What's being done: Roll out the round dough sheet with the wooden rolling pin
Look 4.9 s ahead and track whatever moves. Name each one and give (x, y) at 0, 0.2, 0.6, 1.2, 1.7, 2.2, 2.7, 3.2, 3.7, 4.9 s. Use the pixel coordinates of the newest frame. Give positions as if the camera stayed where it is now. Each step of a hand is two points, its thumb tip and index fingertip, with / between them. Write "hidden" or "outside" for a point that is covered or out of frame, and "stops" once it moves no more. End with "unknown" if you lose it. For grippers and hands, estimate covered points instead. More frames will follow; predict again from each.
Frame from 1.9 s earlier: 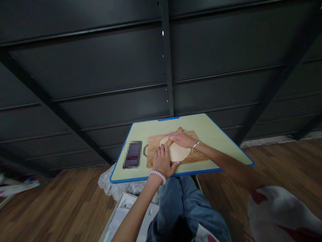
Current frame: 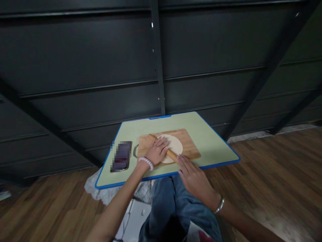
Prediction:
wooden rolling pin: (168, 152) (172, 148) (179, 145) (174, 145) (167, 153) (167, 151) (164, 136) (163, 138) (166, 146) (155, 146)
left hand: (168, 148)/(169, 142) (179, 141)/(179, 136) (191, 133)/(189, 129) (182, 140)/(181, 135) (167, 159)/(166, 148) (165, 154)/(161, 144) (161, 130)/(156, 127) (154, 130)/(149, 128) (163, 146)/(155, 140) (154, 161)/(148, 153)
right hand: (181, 171)/(177, 158) (184, 168)/(180, 155) (195, 162)/(189, 153) (189, 158)/(185, 153) (189, 156)/(180, 150) (173, 152)/(167, 144) (164, 129)/(163, 126) (165, 130)/(163, 130) (170, 148)/(164, 144) (144, 149)/(140, 149)

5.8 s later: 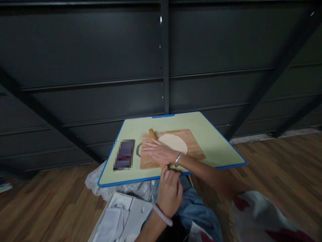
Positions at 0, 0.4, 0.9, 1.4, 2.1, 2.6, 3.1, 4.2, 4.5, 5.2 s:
wooden rolling pin: (158, 151) (154, 152) (164, 148) (161, 147) (159, 149) (166, 147) (159, 145) (163, 146) (165, 142) (174, 138)
left hand: (178, 180)/(184, 176) (165, 180)/(172, 177) (179, 175)/(188, 173) (176, 175)/(181, 179) (162, 180)/(171, 179) (160, 178)/(165, 161) (152, 160)/(147, 153) (163, 148)/(157, 140) (165, 138)/(162, 131) (183, 126)/(181, 123)
right hand: (151, 156)/(143, 154) (135, 160)/(132, 156) (161, 149)/(153, 145) (159, 150)/(151, 146) (151, 149)/(147, 148) (165, 155)/(160, 151) (150, 152)/(146, 148) (172, 152)/(169, 143) (169, 149)/(170, 138) (181, 148)/(179, 138)

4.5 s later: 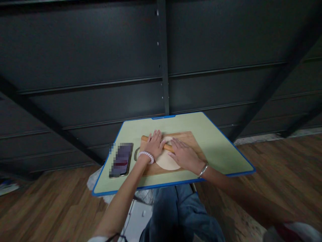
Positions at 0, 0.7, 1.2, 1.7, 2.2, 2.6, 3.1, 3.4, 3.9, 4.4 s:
wooden rolling pin: (164, 146) (174, 142) (175, 141) (165, 147) (164, 148) (168, 144) (168, 142) (169, 142) (168, 142) (164, 146)
left hand: (164, 141)/(161, 134) (184, 128)/(182, 124) (182, 132)/(181, 125) (166, 142)/(170, 137) (168, 148)/(173, 142) (174, 141)/(177, 137) (177, 134)/(176, 131) (175, 132)/(173, 130) (172, 138)/(173, 133) (167, 145)/(170, 139)
right hand: (169, 154)/(170, 141) (181, 153)/(179, 142) (182, 151)/(180, 141) (172, 165)/(169, 151) (169, 168)/(170, 150) (179, 147)/(178, 139) (181, 133)/(178, 130) (182, 135)/(180, 133) (174, 153)/(178, 142) (157, 172)/(167, 151)

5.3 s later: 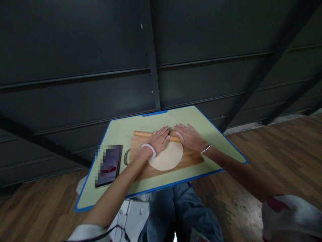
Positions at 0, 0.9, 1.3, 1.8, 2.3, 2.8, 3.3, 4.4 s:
wooden rolling pin: (162, 138) (159, 135) (158, 133) (159, 139) (161, 149) (161, 145) (160, 149) (163, 165)
left hand: (170, 137)/(170, 131) (166, 128)/(165, 125) (160, 122)/(158, 123) (167, 138)/(163, 131) (156, 152)/(155, 147) (151, 140)/(149, 135) (151, 146)/(150, 138) (153, 173)/(159, 165)
right hand: (177, 134)/(174, 128) (170, 115)/(173, 118) (167, 117)/(169, 119) (175, 132)/(171, 129) (183, 150)/(180, 145) (175, 136)/(172, 132) (178, 140)/(173, 131) (185, 164)/(180, 157)

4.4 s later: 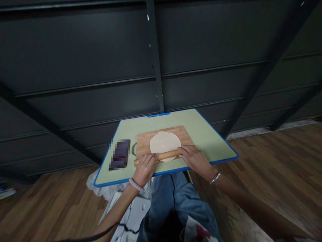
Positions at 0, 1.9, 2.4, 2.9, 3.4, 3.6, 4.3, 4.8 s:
wooden rolling pin: (164, 156) (177, 145) (161, 152) (158, 145) (158, 140) (158, 138) (158, 133) (158, 136)
right hand: (182, 156)/(178, 150) (200, 160)/(195, 152) (174, 151)/(168, 147) (165, 145)/(160, 138) (162, 133)/(162, 130) (162, 131)/(163, 131) (161, 121)/(167, 126) (162, 129)/(164, 127)

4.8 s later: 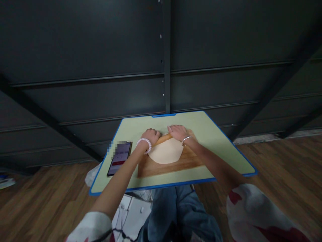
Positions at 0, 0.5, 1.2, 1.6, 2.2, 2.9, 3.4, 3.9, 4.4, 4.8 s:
wooden rolling pin: (163, 139) (167, 148) (170, 156) (167, 146) (172, 140) (169, 141) (166, 147) (169, 157) (172, 163) (170, 156)
left hand: (158, 133)/(155, 136) (168, 147)/(163, 138) (169, 165)/(163, 151) (165, 138)/(163, 133) (179, 122)/(177, 124) (170, 132)/(172, 126) (164, 149)/(163, 140) (160, 168)/(166, 157) (165, 172)/(165, 158) (168, 172)/(159, 158)
right hand: (167, 132)/(170, 130) (177, 141)/(174, 136) (188, 163)/(181, 151) (179, 153)/(175, 142) (181, 148)/(179, 140) (178, 151)/(179, 140) (180, 146)/(177, 138) (186, 157)/(180, 152) (186, 165)/(179, 155) (168, 155)/(161, 151)

